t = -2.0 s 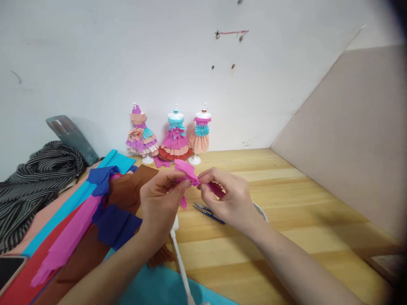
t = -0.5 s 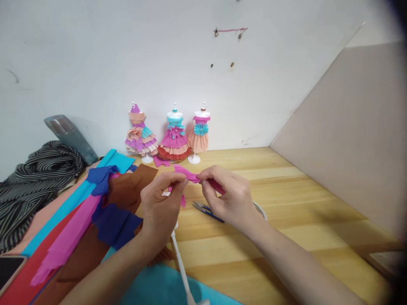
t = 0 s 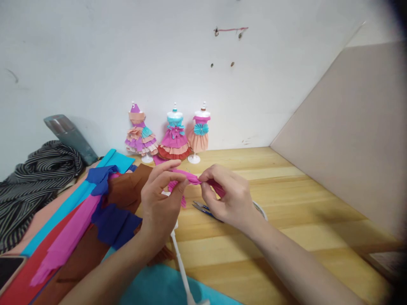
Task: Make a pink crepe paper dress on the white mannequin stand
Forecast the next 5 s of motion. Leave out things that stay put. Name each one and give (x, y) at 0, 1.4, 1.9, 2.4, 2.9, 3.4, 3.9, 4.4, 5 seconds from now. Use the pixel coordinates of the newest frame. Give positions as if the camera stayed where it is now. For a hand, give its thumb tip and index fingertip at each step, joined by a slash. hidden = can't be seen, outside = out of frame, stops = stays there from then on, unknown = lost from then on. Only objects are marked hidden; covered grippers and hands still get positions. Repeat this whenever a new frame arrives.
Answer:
pink pleated crepe paper piece: (196, 180) (194, 189) (195, 186) (195, 188) (197, 187) (195, 190) (200, 176) (189, 181) (192, 178)
left hand: (186, 178)/(187, 179) (186, 190)/(192, 176) (196, 188)/(194, 181) (193, 191)/(192, 190) (190, 188)/(190, 193) (193, 192)/(192, 199) (177, 167)/(178, 174) (190, 176)/(193, 176) (185, 168)/(192, 174)
right hand: (207, 183)/(199, 186) (203, 188)/(201, 191) (202, 187)/(202, 193) (203, 189)/(200, 195) (196, 190)/(190, 186) (196, 192)/(194, 196) (206, 177)/(201, 183) (200, 187)/(192, 190) (199, 181)/(194, 185)

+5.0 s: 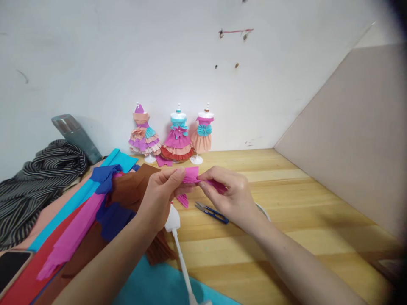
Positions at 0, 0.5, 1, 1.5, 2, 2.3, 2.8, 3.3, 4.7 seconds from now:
left hand: (190, 168)/(196, 174) (202, 183)/(195, 172) (199, 182)/(196, 176) (199, 181)/(194, 178) (201, 184)/(196, 176) (198, 181)/(193, 176) (198, 182)/(194, 175) (192, 175)/(182, 160) (196, 186)/(195, 165)
right hand: (203, 182)/(198, 185) (200, 182)/(196, 185) (198, 181)/(193, 176) (199, 182)/(194, 181) (199, 181)/(197, 182) (199, 182)/(201, 186) (199, 183)/(199, 186) (201, 180)/(205, 177) (201, 181)/(199, 182)

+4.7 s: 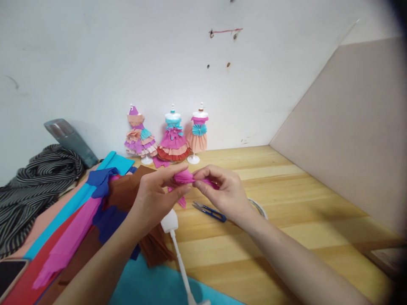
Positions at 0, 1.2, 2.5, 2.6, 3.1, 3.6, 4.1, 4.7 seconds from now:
left hand: (191, 186)/(189, 166) (189, 181)/(187, 171) (188, 182)/(183, 161) (192, 185)/(186, 161) (192, 182)/(182, 165) (186, 182)/(193, 179) (186, 182)/(188, 189) (193, 188)/(192, 169)
right hand: (196, 181)/(194, 182) (199, 177)/(189, 175) (197, 183)/(188, 175) (197, 184)/(189, 182) (196, 182)/(191, 181) (199, 181)/(187, 185) (199, 183)/(195, 190) (198, 184)/(194, 188)

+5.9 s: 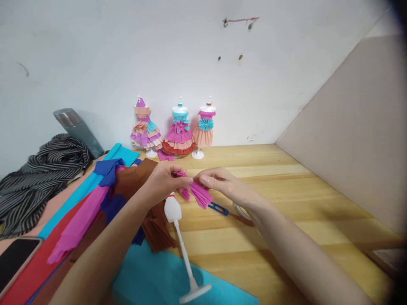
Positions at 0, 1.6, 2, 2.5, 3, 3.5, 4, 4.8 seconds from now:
pink pleated crepe paper piece: (198, 191) hidden (203, 196) (194, 202) (197, 212) (196, 205) (195, 198) (196, 200)
left hand: (194, 180)/(189, 185) (193, 178)/(191, 185) (214, 210)/(207, 211) (201, 220)/(204, 216) (198, 232)/(198, 230) (173, 200)/(176, 200) (176, 194)/(179, 197) (180, 173)/(185, 172)

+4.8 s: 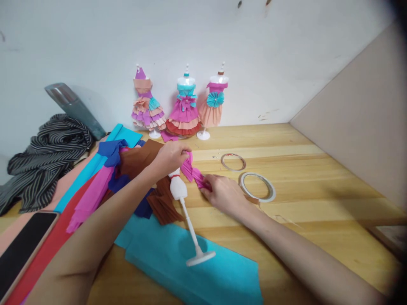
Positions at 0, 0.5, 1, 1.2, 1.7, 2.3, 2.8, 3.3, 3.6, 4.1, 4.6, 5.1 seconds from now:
pink pleated crepe paper piece: (201, 180) (203, 181) (204, 180) (205, 177) (208, 182) (205, 187) (201, 188) (196, 183) (195, 182) (203, 188) (201, 204) (197, 190)
left hand: (185, 154)/(190, 153) (175, 162)/(177, 164) (180, 176)/(182, 180) (183, 181)/(187, 184) (208, 181)/(203, 187) (204, 182)/(198, 184) (204, 185)/(194, 186) (200, 179)/(190, 184) (206, 185)/(194, 186) (210, 197)/(200, 195) (205, 204)/(201, 204) (195, 180)/(193, 176)
right hand: (204, 187)/(205, 186) (200, 187)/(207, 183) (207, 185)/(209, 184) (208, 181)/(209, 185) (209, 182)/(206, 183) (204, 186)/(198, 188) (204, 180)/(202, 190) (200, 189)/(199, 198) (195, 191)/(197, 202) (213, 185)/(203, 174) (203, 206)/(205, 211) (195, 192)/(201, 195)

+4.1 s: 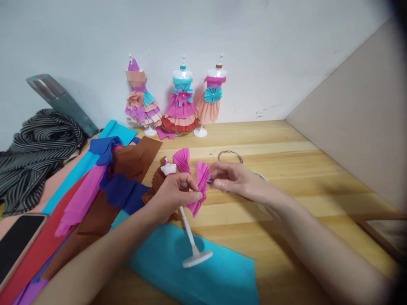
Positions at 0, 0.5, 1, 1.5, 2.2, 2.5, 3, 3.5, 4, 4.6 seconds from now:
pink pleated crepe paper piece: (200, 187) (198, 204) (193, 189) (194, 193) (202, 169) (199, 168) (200, 172) (201, 168) (195, 165) (195, 165)
left hand: (208, 197)/(197, 194) (203, 204)/(198, 204) (192, 178)/(190, 174) (190, 189)/(194, 177) (176, 167)/(179, 162) (187, 158)/(188, 163) (196, 163)/(192, 161) (194, 161)/(195, 159) (191, 154)/(191, 153) (183, 154)/(188, 154)
right hand: (210, 183)/(200, 172) (200, 206)/(202, 211) (192, 191)/(197, 194) (187, 196)/(194, 203) (196, 166)/(199, 170) (196, 168)/(197, 173) (190, 170)/(195, 173) (192, 165)/(202, 169) (192, 161)/(195, 165) (202, 167)/(197, 166)

